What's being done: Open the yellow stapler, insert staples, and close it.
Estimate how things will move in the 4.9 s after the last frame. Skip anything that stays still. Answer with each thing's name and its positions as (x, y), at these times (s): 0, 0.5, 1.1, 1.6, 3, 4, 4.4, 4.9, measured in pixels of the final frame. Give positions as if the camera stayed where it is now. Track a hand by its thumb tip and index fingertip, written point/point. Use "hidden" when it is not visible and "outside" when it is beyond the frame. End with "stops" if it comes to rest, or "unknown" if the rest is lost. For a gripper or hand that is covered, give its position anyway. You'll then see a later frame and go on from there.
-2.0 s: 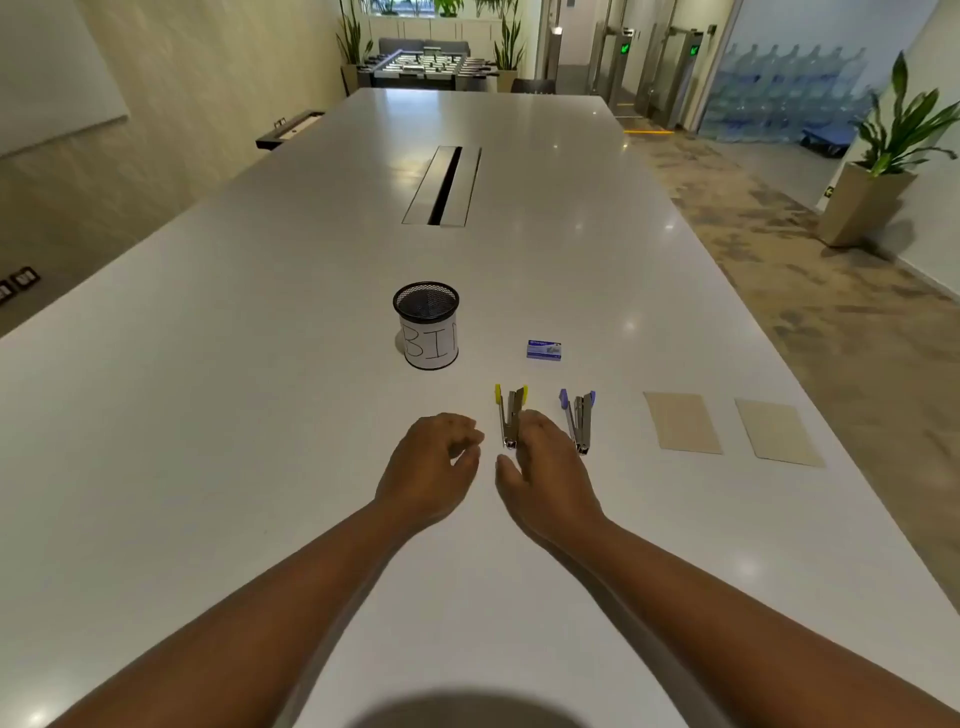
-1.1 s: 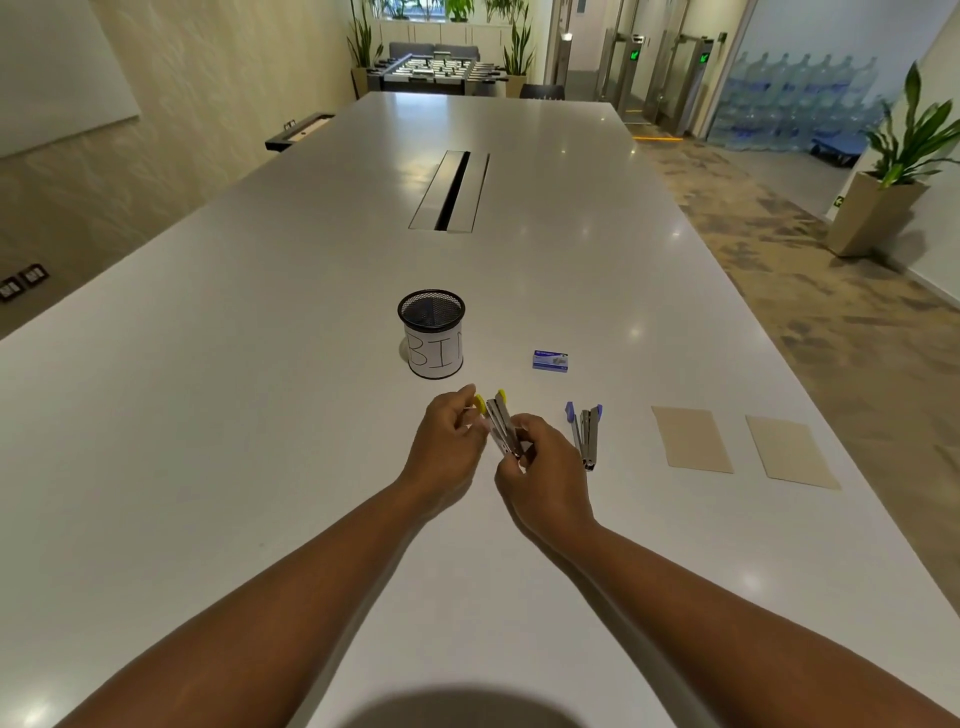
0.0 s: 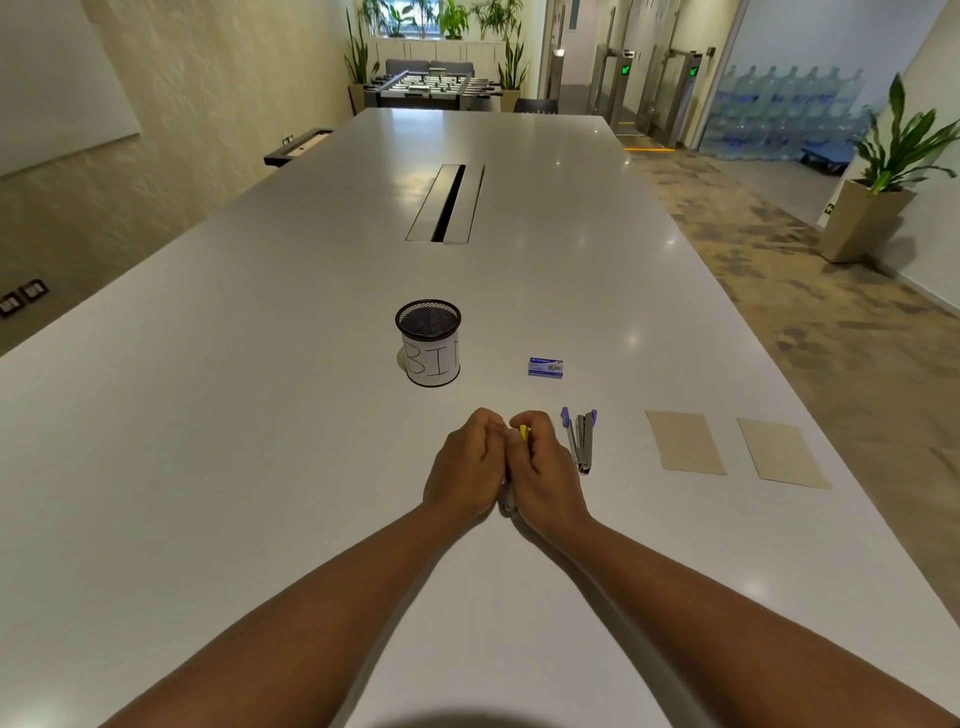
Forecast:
yellow stapler: (513, 450) (513, 447) (505, 465) (511, 464) (516, 491) (518, 493) stops
left hand: (497, 422)/(505, 439) (495, 425)/(496, 443) (464, 413)/(483, 417) (466, 430)/(477, 401) (498, 432)/(510, 420) (512, 434)/(517, 419) (516, 440)/(516, 419) (519, 439)/(517, 420)
right hand: (512, 427)/(508, 430) (517, 430)/(509, 440) (531, 435)/(531, 433) (531, 486)/(533, 489) (497, 486)/(505, 422) (497, 486)/(512, 443) (502, 483)/(520, 452) (507, 479)/(512, 468)

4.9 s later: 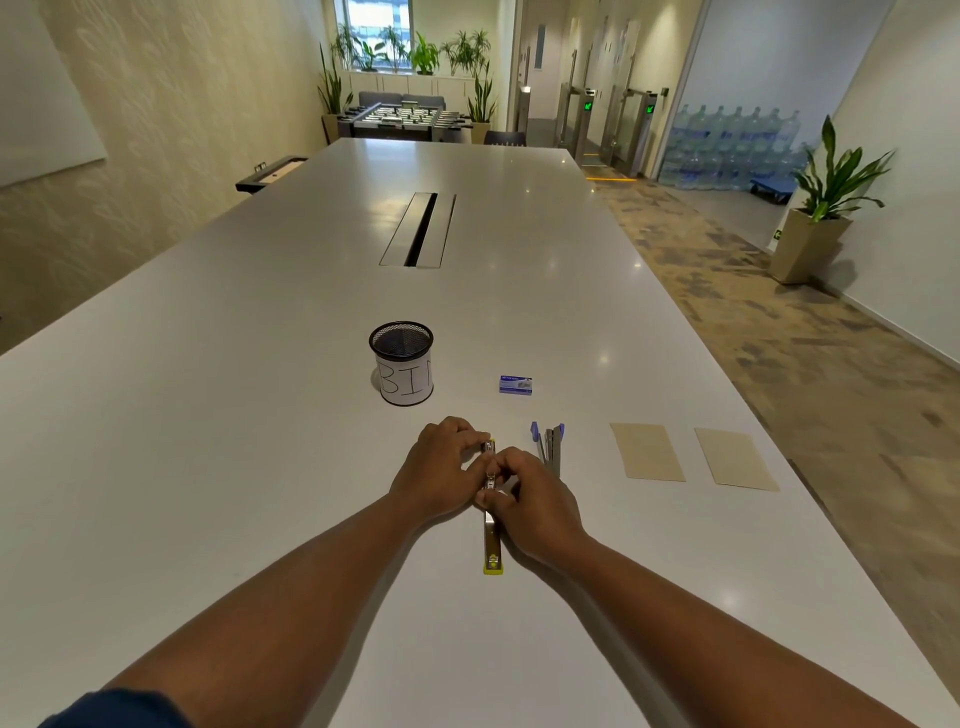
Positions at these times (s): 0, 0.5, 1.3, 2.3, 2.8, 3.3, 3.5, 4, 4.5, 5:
left hand: (491, 454)/(489, 436) (480, 415)/(478, 401) (518, 387)/(512, 373) (507, 386)/(506, 374) stops
right hand: (479, 493)/(483, 481) (525, 401)/(521, 400) (525, 393)/(526, 374) (543, 385)/(527, 379) (545, 380)/(532, 380) (535, 379)/(526, 381) (534, 381)/(524, 383) (538, 381)/(532, 387) (538, 394)/(531, 397) (532, 388)/(525, 385)

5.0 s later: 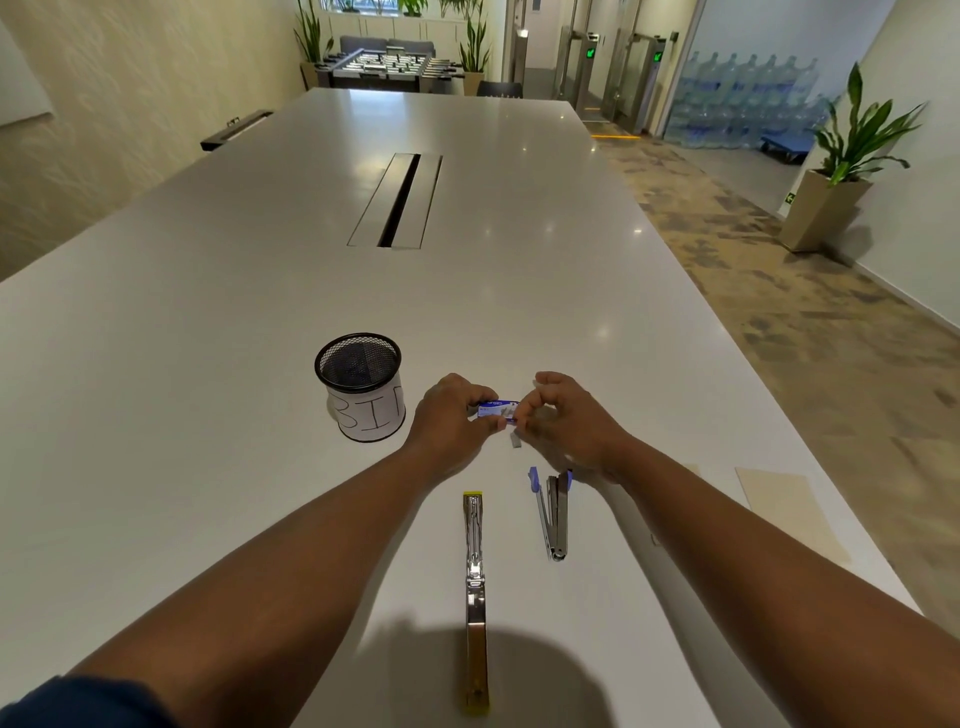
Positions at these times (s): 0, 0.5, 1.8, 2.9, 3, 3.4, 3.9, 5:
small strip of staples: (516, 441) (516, 441) (516, 441) (516, 441) (515, 437) (511, 418) (486, 451) hidden
left hand: (502, 415)/(500, 400) (501, 414)/(500, 398) (502, 414)/(495, 392) (500, 420)/(490, 379) (501, 417)/(490, 381) (498, 410)/(503, 408) (492, 448)/(501, 439) (467, 513)/(479, 512)
right hand: (530, 419)/(522, 415) (536, 406)/(528, 416) (526, 411)/(518, 410) (527, 448)/(518, 430) (526, 446)/(518, 432) (525, 429)/(520, 422) (482, 448)/(483, 453) (471, 561)/(475, 570)

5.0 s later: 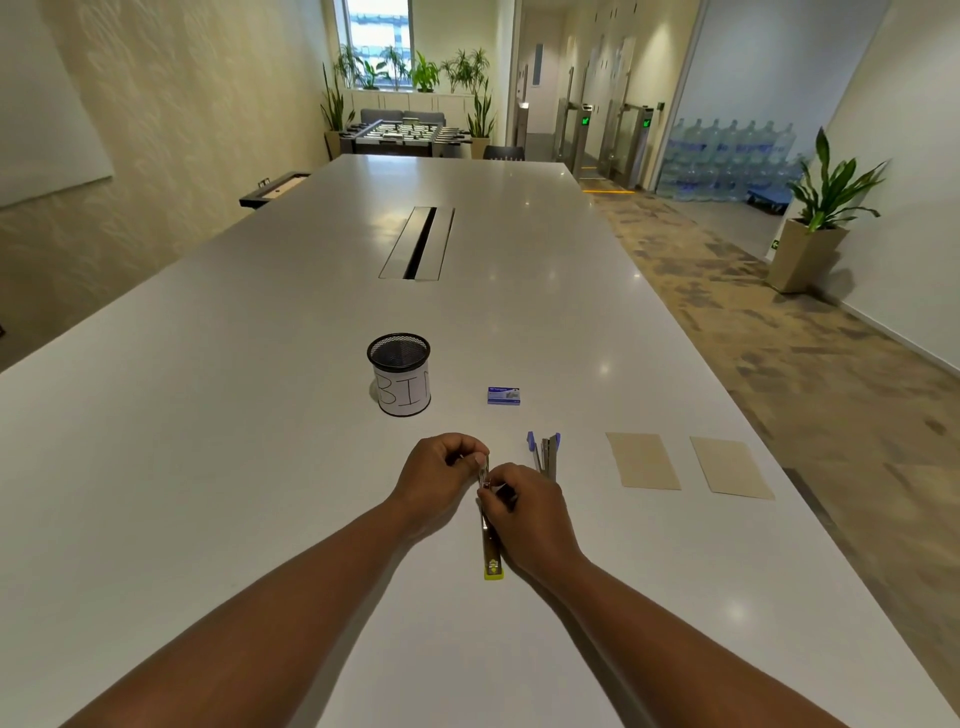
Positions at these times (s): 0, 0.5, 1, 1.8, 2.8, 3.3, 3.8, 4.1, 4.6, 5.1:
yellow stapler: (489, 522) (489, 523) (488, 524) (488, 522) (491, 514) (488, 521) (489, 506) (490, 506) (498, 492) (494, 478)
left hand: (480, 459)/(489, 455) (484, 461)/(492, 460) (484, 470)/(492, 466) (481, 467)/(487, 451) (476, 461)/(482, 457) (480, 465)/(484, 458) (481, 457)/(485, 453) (482, 456)/(484, 452) (473, 446)/(480, 446) (480, 438)/(468, 420)
right hand: (483, 490)/(486, 496) (486, 490)/(490, 496) (486, 489)/(490, 497) (487, 489)/(489, 496) (496, 478)/(487, 488) (484, 483)/(480, 486) (475, 498)/(487, 460) (479, 521)/(480, 478) (502, 507)/(506, 469) (503, 503)/(505, 487)

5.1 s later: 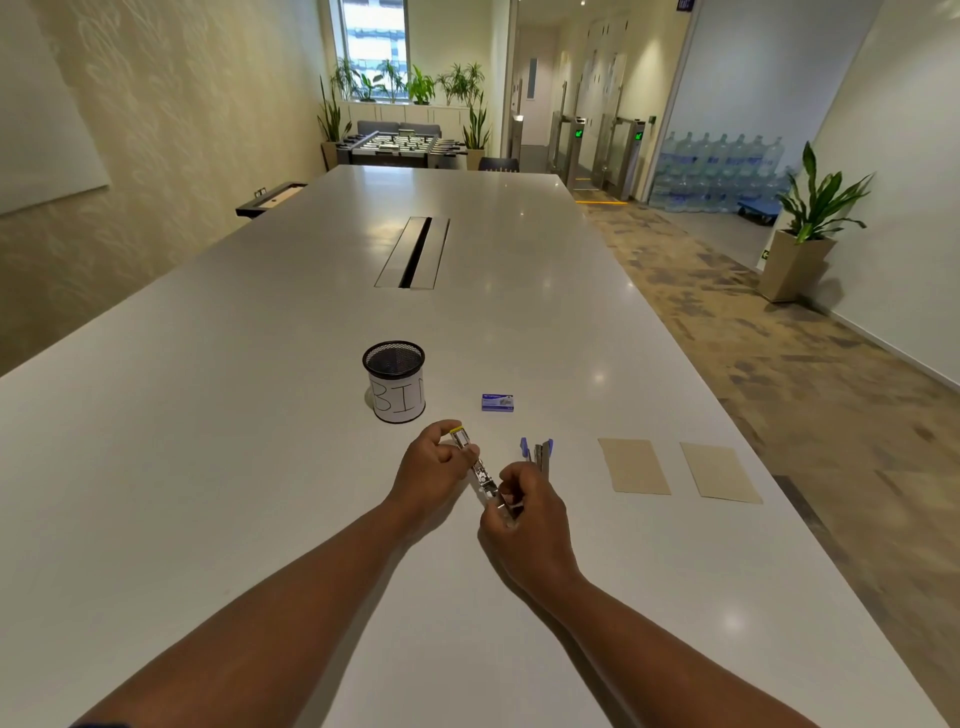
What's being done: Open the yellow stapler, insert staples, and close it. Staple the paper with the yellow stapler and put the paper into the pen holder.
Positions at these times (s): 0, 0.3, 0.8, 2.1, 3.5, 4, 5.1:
yellow stapler: (487, 483) (486, 479) (480, 461) (475, 494) (478, 484) (625, 477) (717, 470)
beige paper sheet: (634, 465) (634, 465) (634, 465) (634, 465) (634, 465) (634, 465) (658, 476)
left hand: (473, 445)/(462, 426) (472, 446)/(460, 424) (481, 463)/(486, 435) (471, 438)/(470, 478) (451, 440)/(475, 458) (562, 449)/(570, 462) (652, 484)/(638, 469)
right hand: (496, 508)/(497, 492) (493, 498)/(497, 480) (479, 483)/(490, 462) (460, 495)/(483, 516) (472, 489)/(479, 489) (614, 495)/(627, 485) (694, 490)/(707, 498)

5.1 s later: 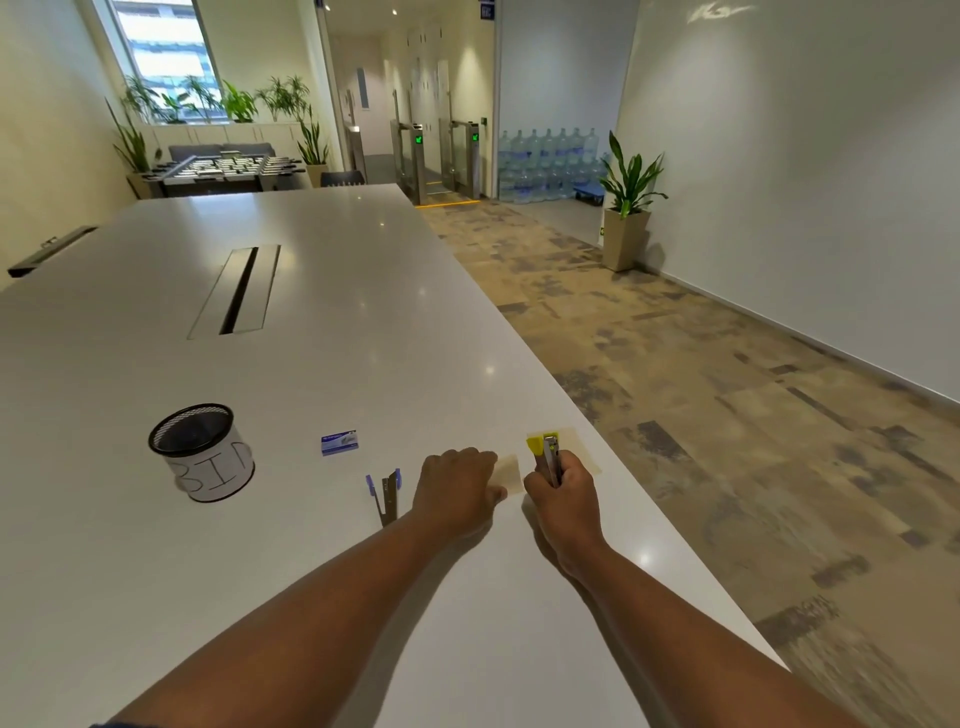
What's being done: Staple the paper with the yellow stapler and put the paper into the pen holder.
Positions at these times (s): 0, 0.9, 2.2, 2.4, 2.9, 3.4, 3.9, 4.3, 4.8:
yellow stapler: (549, 456) (393, 443) (370, 454) (372, 455) (376, 454) (376, 452) (377, 450) (410, 425) (381, 447)
beige paper sheet: (502, 476) (325, 469) (287, 517) (288, 518) (291, 519) (294, 519) (298, 521) (329, 484) (306, 513)
left hand: (501, 484)/(488, 472) (330, 458)/(343, 460) (302, 469)/(302, 457) (304, 470)/(305, 458) (308, 472)/(307, 460) (299, 468)/(305, 472) (293, 450)/(277, 501) (271, 466)/(294, 495) (294, 467)/(291, 511)
right hand: (534, 481)/(545, 486) (341, 465)/(348, 471) (312, 472)/(316, 504) (313, 473)/(316, 502) (317, 480)/(324, 497) (324, 481)/(327, 493) (324, 480)/(326, 493) (361, 450)/(362, 461) (331, 473)/(331, 487)

